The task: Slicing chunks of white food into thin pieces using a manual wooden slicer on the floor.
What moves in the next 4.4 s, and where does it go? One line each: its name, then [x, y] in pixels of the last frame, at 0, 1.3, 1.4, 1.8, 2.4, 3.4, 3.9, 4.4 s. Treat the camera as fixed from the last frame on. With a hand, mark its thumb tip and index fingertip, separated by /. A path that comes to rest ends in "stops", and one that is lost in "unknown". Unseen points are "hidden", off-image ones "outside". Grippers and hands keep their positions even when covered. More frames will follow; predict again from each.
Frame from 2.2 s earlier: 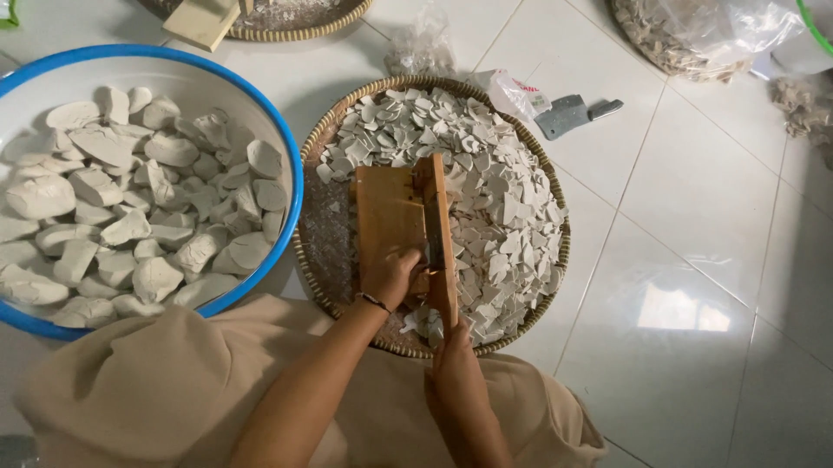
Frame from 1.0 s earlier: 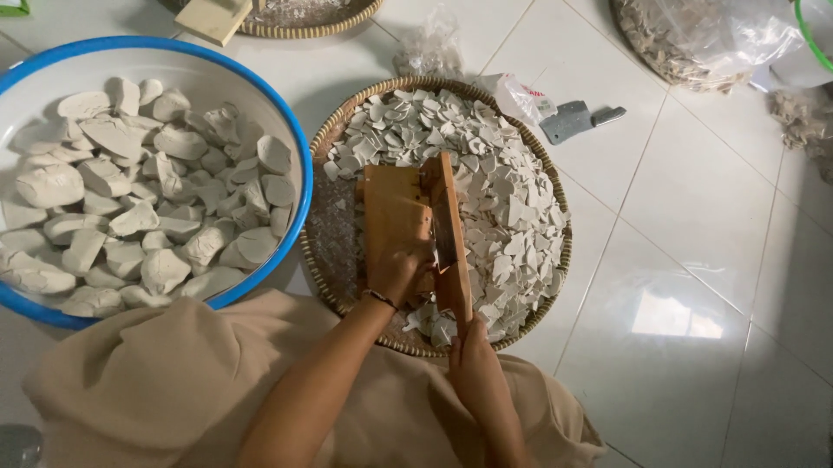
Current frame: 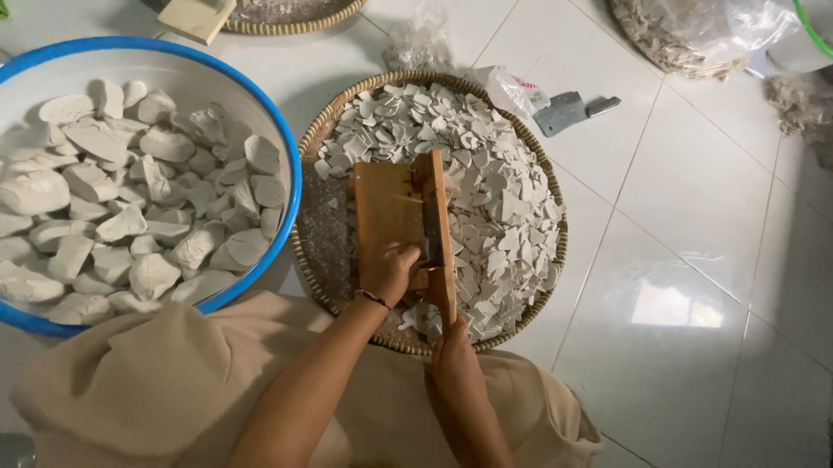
left hand: [410, 257]/[408, 267] [425, 253]/[426, 251] [419, 254]/[418, 260] [409, 258]/[405, 269] [427, 262]/[428, 255] [416, 250]/[409, 264] [419, 257]/[422, 255] [430, 261]/[429, 255]
right hand: [435, 356]/[451, 344] [445, 340]/[449, 336] [440, 346]/[449, 329] [442, 339]/[446, 327] [451, 339]/[457, 327] [443, 338]/[446, 335] [442, 338]/[444, 332] [452, 336]/[454, 334]

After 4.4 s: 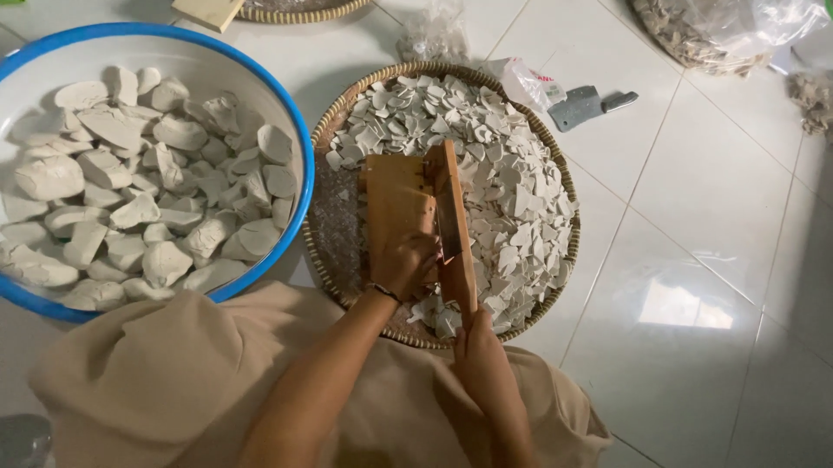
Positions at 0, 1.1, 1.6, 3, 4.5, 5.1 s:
left hand: [440, 257]/[440, 250] [433, 253]/[439, 244] [431, 238]/[436, 240] [429, 238]/[431, 238] [434, 245]/[432, 233] [424, 242]/[431, 219]
right hand: [464, 333]/[465, 331] [459, 335]/[460, 333] [458, 333]/[460, 331] [459, 333]/[462, 331] [451, 256]/[453, 228] [456, 248]/[464, 223]

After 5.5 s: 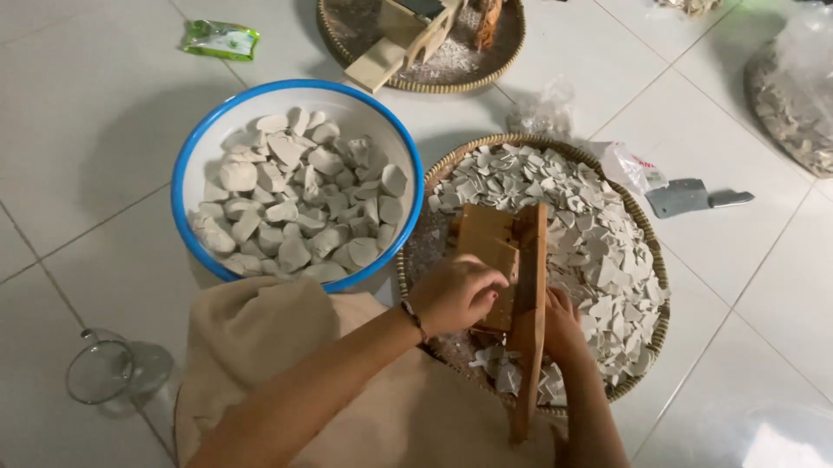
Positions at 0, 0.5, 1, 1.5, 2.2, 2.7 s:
left hand: [492, 291]/[504, 283] [471, 322]/[478, 318] [468, 329]/[476, 319] [469, 338]/[473, 333] [462, 343]/[464, 339] [463, 341]/[462, 340]
right hand: [529, 320]/[529, 290] [524, 324]/[529, 293] [531, 318]/[530, 299] [527, 319]/[530, 294] [535, 313]/[538, 287] [566, 274]/[573, 253]

